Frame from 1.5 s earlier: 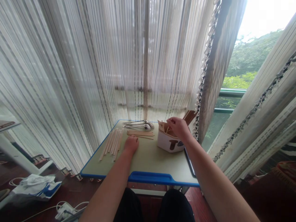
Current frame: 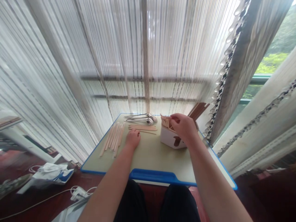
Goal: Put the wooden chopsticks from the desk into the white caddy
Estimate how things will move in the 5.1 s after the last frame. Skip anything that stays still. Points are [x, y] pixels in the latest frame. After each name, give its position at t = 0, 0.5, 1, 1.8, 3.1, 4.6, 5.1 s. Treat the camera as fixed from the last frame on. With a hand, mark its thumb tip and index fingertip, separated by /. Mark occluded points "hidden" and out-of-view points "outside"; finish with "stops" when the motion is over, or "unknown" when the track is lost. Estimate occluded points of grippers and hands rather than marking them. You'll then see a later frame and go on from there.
light wooden chopstick: [145, 132] [140, 131] [140, 135] [145, 131] [173, 117] hidden hidden
left hand: [139, 135]/[140, 134] [133, 134]/[133, 130] [132, 134]/[133, 131] [140, 135]/[143, 133] [140, 132]/[140, 129] [133, 132]/[131, 132] [133, 132]/[131, 132]
right hand: [173, 120]/[170, 118] [151, 135]/[148, 130] [150, 137]/[148, 136] [150, 131]/[149, 133] [174, 110]/[173, 111] [147, 133]/[145, 132] [145, 135]/[144, 132]

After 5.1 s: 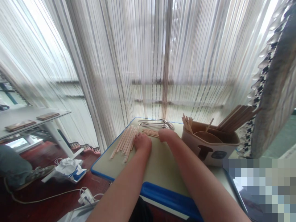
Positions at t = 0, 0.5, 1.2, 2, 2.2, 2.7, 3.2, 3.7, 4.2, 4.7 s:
light wooden chopstick: [153, 134] [154, 127] [206, 109] [207, 113] [218, 98] [200, 110] [205, 121] [205, 124] [205, 127] [197, 126]
left hand: [148, 137]/[145, 136] [147, 137]/[145, 136] [154, 139]/[153, 138] stops
right hand: [161, 142]/[159, 138] [163, 134]/[161, 134] [205, 117]/[203, 118] [210, 107]/[203, 104] [212, 105]/[210, 109] [198, 115]/[197, 122] [201, 120]/[205, 124] [203, 116]/[204, 118] [202, 119]/[207, 126] [197, 126]/[198, 129]

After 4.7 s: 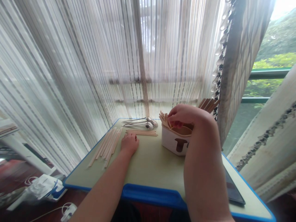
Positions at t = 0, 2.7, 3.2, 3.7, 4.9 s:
light wooden chopstick: hidden [134, 134] [163, 104] [168, 107] hidden
left hand: [137, 138]/[135, 138] [124, 139]/[126, 139] [129, 138]/[133, 135] [132, 138]/[134, 136] [133, 137]/[134, 137]
right hand: [169, 122]/[170, 124] [144, 139]/[141, 138] [162, 100]/[159, 101] [168, 112]/[168, 116] [157, 103]/[154, 102]

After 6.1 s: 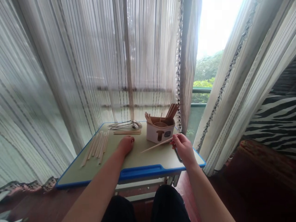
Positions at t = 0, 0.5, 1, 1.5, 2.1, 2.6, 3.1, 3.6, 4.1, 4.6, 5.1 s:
light wooden chopstick: [158, 145] [158, 138] [154, 132] [152, 121] [148, 117] [147, 117] [148, 119] hidden hidden hidden hidden
light wooden chopstick: hidden hidden hidden hidden hidden hidden hidden [124, 132] [125, 136] [125, 129] [143, 99]
left hand: [132, 141]/[134, 141] [132, 141]/[133, 141] [131, 140]/[132, 139] [131, 140]/[132, 140] [131, 140]/[132, 140] [131, 140]/[132, 140] [131, 140]/[132, 140] [122, 139]/[119, 138] [125, 139]/[117, 137] [126, 139]/[119, 136] [126, 139]/[122, 136]
right hand: [174, 134]/[173, 137] [161, 128]/[158, 128] [155, 125]/[155, 130] [151, 112]/[151, 114] [146, 108]/[147, 112] [144, 109]/[145, 112] [146, 112]/[148, 117] [134, 131]/[130, 128] [135, 136]/[135, 138] [132, 129]/[130, 129] [158, 98]/[155, 100]

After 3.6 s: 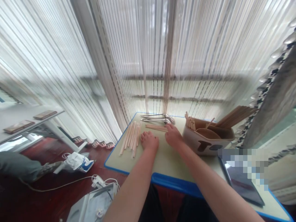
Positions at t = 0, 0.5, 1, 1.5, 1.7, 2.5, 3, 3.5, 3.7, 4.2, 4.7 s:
light wooden chopstick: [156, 129] [157, 133] [159, 129] [199, 107] [239, 107] [209, 114] [197, 115] [195, 121] [198, 115] hidden hidden
right hand: [169, 133]/[164, 128] [168, 136]/[168, 138] [167, 132]/[164, 130] [236, 109]/[222, 109] [284, 101]/[262, 104] [219, 102]/[218, 110] [197, 108]/[195, 112] [194, 117]/[195, 118] [201, 107]/[199, 109] [168, 127]/[164, 125] [170, 135]/[167, 131]

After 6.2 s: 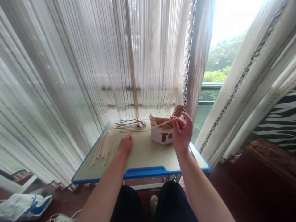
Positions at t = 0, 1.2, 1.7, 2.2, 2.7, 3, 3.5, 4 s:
light wooden chopstick: [131, 131] [131, 131] [131, 131] [131, 131] [132, 135] [132, 135] [160, 130] [159, 111]
left hand: [131, 138]/[132, 133] [131, 138]/[131, 130] [131, 138]/[130, 132] [127, 138]/[123, 135] [126, 139]/[123, 135] [127, 140]/[127, 140] stops
right hand: [175, 121]/[180, 114] [158, 115]/[156, 114] [155, 114]/[152, 111] [138, 137]/[137, 132] [140, 136]/[138, 132] [142, 136]/[141, 137] [169, 136]/[166, 133] [164, 104]/[162, 106]

